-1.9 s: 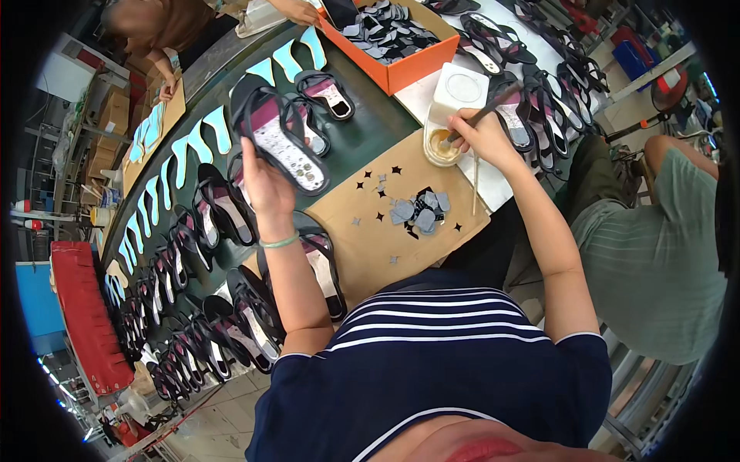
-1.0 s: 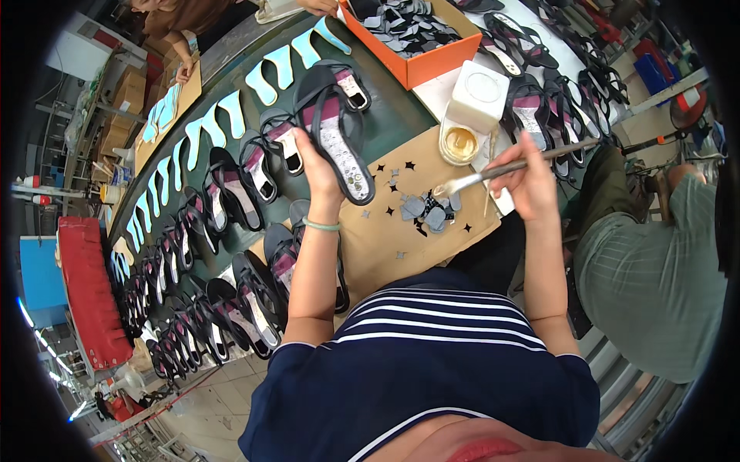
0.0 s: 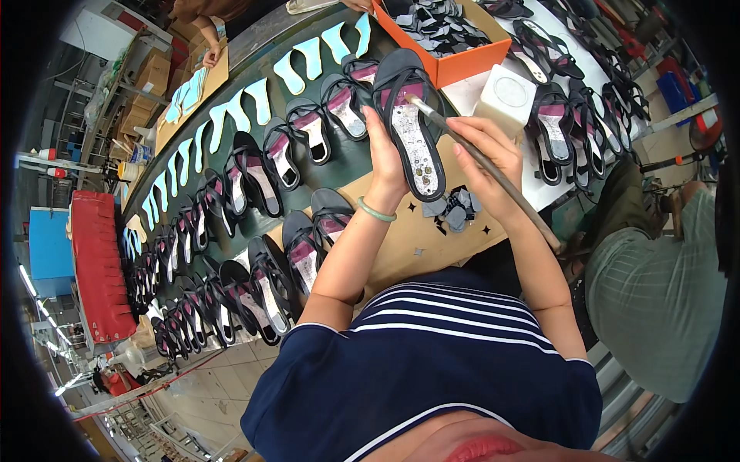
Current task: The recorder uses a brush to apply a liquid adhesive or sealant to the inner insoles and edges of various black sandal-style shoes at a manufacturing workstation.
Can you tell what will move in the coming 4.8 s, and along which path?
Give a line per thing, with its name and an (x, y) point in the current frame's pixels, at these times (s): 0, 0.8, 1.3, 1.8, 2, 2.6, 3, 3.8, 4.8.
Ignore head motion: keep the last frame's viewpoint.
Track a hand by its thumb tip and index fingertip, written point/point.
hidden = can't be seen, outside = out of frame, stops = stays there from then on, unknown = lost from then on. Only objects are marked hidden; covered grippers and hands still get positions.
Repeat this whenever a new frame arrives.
long-handled glue brush: (486, 164) (470, 157) (474, 156) (472, 154) (471, 154) (451, 174) (437, 176) (434, 191) (460, 154)
black sandal with speckled insole: (409, 127) (410, 127) (409, 128) (406, 127) (406, 127) (396, 123) (388, 116) (380, 113) (398, 123)
left hand: (362, 105)/(413, 100) (362, 108)/(415, 100) (362, 108)/(412, 96) (362, 109)/(407, 93) (361, 110)/(405, 95) (353, 121)/(393, 100) (354, 127)/(393, 108) (356, 140)/(386, 127) (354, 114)/(405, 96)
right hand: (460, 147)/(453, 126) (442, 139)/(434, 120) (450, 138)/(443, 120) (450, 134)/(445, 118) (449, 135)/(444, 118) (431, 137)/(430, 118) (422, 140)/(425, 118) (416, 156)/(423, 141) (435, 127)/(434, 111)

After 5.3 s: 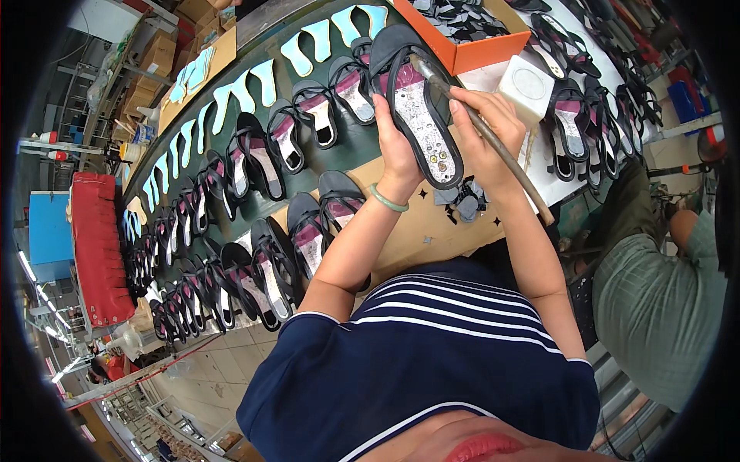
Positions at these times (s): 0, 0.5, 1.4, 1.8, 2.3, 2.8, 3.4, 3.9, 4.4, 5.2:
long-handled glue brush: (486, 133) (487, 132) (486, 125) (505, 113) (523, 118) (515, 164) (529, 166) (561, 135) (572, 163) (546, 136)
black sandal with speckled insole: (416, 109) (414, 109) (417, 110) (417, 110) (419, 108) (407, 97) (408, 95) (375, 97) (382, 101) (437, 118)
left hand: (371, 95)/(422, 83) (369, 96)/(421, 85) (367, 95)/(425, 88) (362, 94)/(414, 87) (361, 92)/(410, 79) (344, 83)/(395, 62) (351, 66)/(405, 58) (325, 75)/(372, 65) (337, 77)/(381, 72) (392, 79)/(443, 87)
right hand: (455, 108)/(457, 95) (452, 109)/(452, 97) (445, 108)/(445, 97) (460, 102)/(458, 92) (473, 110)/(470, 101) (479, 153)/(479, 145) (504, 172)/(498, 160) (537, 137)/(531, 132) (569, 157)/(557, 159) (517, 124)/(513, 112)

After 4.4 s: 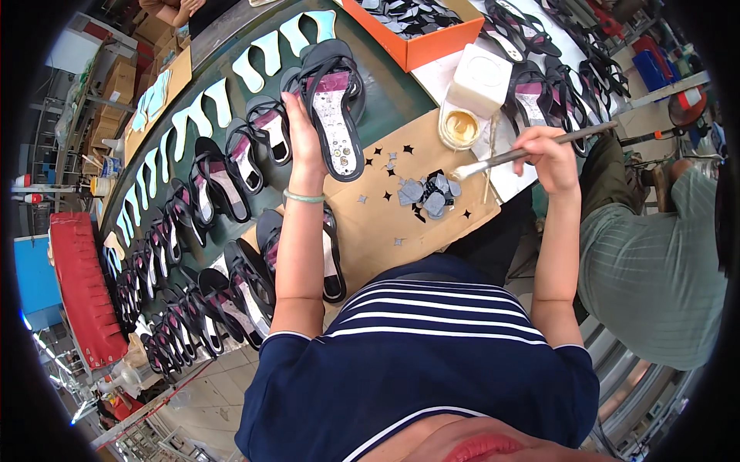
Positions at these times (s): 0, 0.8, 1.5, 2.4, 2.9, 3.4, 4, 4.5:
long-handled glue brush: (534, 149) (502, 127) (491, 118) (485, 168) (493, 117) (475, 113) (505, 114) (532, 118)
black sandal with speckled insole: (332, 111) (388, 121) (392, 121) (388, 106) (416, 127) (441, 158) (434, 160) (417, 159)
left hand: (283, 92)/(328, 81) (338, 87)/(392, 88) (338, 84)/(396, 84) (334, 69)/(392, 72) (405, 50)/(449, 76) (455, 116)/(472, 115) (445, 88)/(464, 118) (421, 88)/(443, 128)
right hand: (531, 143)/(519, 146) (470, 119)/(464, 106) (471, 116)/(457, 113) (460, 175)/(452, 164) (470, 155)/(454, 142) (461, 155)/(427, 154) (494, 145)/(466, 137) (509, 152)/(499, 140)

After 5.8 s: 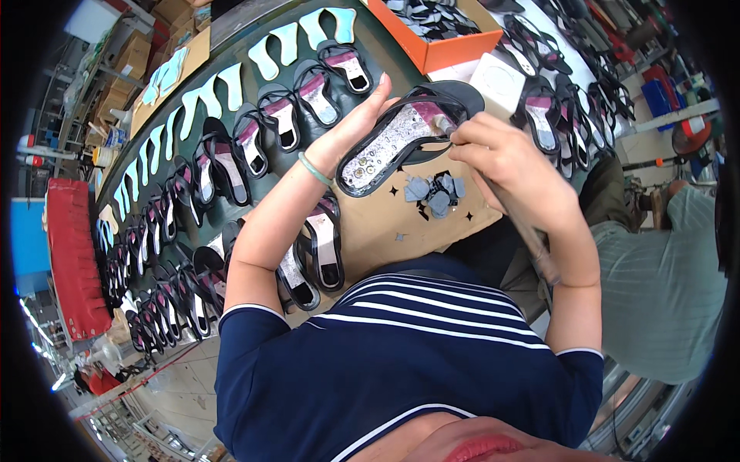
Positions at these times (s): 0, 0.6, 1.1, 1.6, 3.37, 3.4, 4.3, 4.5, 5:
long-handled glue brush: (503, 194) (510, 147) (491, 151) (482, 169) (526, 135) (520, 136) (436, 161) (408, 167) (388, 175)
black sandal with speckled insole: (405, 135) (400, 114) (396, 115) (390, 110) (347, 88) (345, 88) (343, 84) (337, 77) (334, 74)
left hand: (386, 73)/(427, 108) (344, 77)/(406, 82) (336, 79)/(397, 76) (329, 77)/(390, 71) (293, 92)/(340, 69) (291, 94)/(337, 69) (300, 106)/(351, 77) (304, 112)/(357, 83) (306, 115)/(354, 80)
right hand: (477, 170)/(466, 159) (480, 134)/(475, 122) (460, 143)/(455, 134) (453, 163)/(447, 152) (555, 110)/(515, 128) (547, 114)/(503, 128) (403, 140)/(396, 118) (377, 134)/(373, 109) (361, 141)/(365, 117)

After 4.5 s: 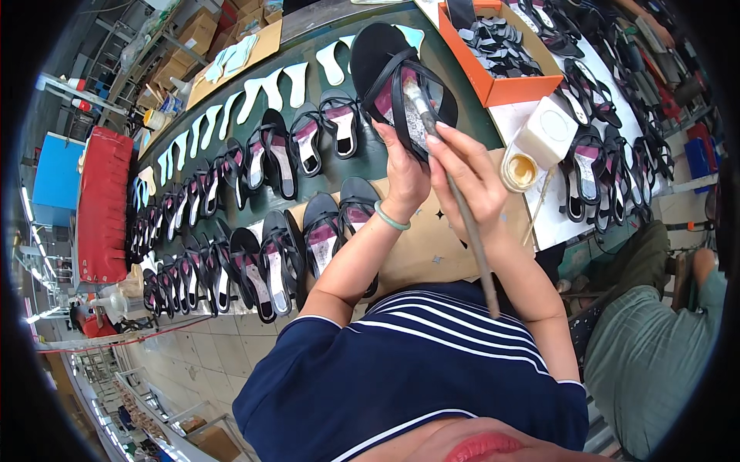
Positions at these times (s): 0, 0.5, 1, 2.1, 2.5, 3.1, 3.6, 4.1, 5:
long-handled glue brush: (458, 196) (439, 200) (456, 216) (468, 190) (496, 152) (476, 148) (473, 140) (468, 150) (647, 269)
black sandal with speckled insole: (405, 98) (403, 95) (398, 95) (342, 125) (390, 127) (394, 129) (429, 134) (448, 148) (444, 104)
small black heel pad: hidden hidden hidden hidden (471, 168) (472, 169) (437, 177) (442, 186) (449, 130)
left hand: (369, 125)/(422, 108) (371, 129)/(419, 104) (365, 122)/(415, 97) (295, 120)/(334, 98) (350, 111)/(391, 100) (357, 115)/(394, 107) (392, 108)/(431, 110) (417, 117)/(455, 127) (426, 105)/(435, 103)
right hand: (435, 161)/(436, 138) (420, 164)/(428, 144) (431, 171)/(438, 154) (471, 211)/(474, 204) (487, 182)/(490, 170) (474, 173)/(480, 156) (445, 175)/(450, 169) (455, 175)/(464, 159) (663, 248)/(648, 221)

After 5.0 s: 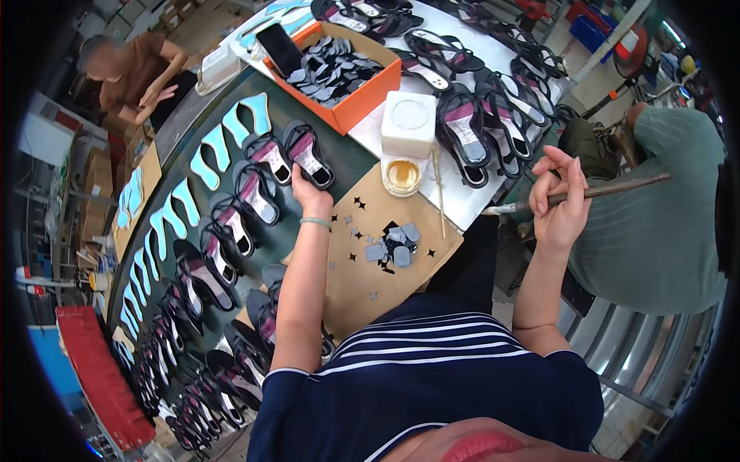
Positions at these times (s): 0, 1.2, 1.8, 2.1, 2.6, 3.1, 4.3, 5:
long-handled glue brush: (572, 195) (453, 151) (471, 159) (461, 186) (471, 221) (438, 184) (372, 200) (378, 196)
black sandal with white insole: hidden hidden (250, 90) (212, 177) (235, 186) (311, 176) (327, 180) (324, 181)
left hand: (294, 164)/(302, 156) (432, 45)/(434, 45) (233, 95)/(258, 77) (202, 178)/(221, 158) (198, 193)/(223, 163) (277, 170)/(317, 153) (305, 175)/(328, 162) (296, 178)/(330, 155)
right hand: (579, 164)/(547, 148) (419, 163)/(423, 163) (460, 150)/(454, 155) (450, 171)/(447, 184) (447, 217)/(448, 204) (414, 181)/(401, 165) (343, 191)/(336, 174) (353, 186)/(347, 171)

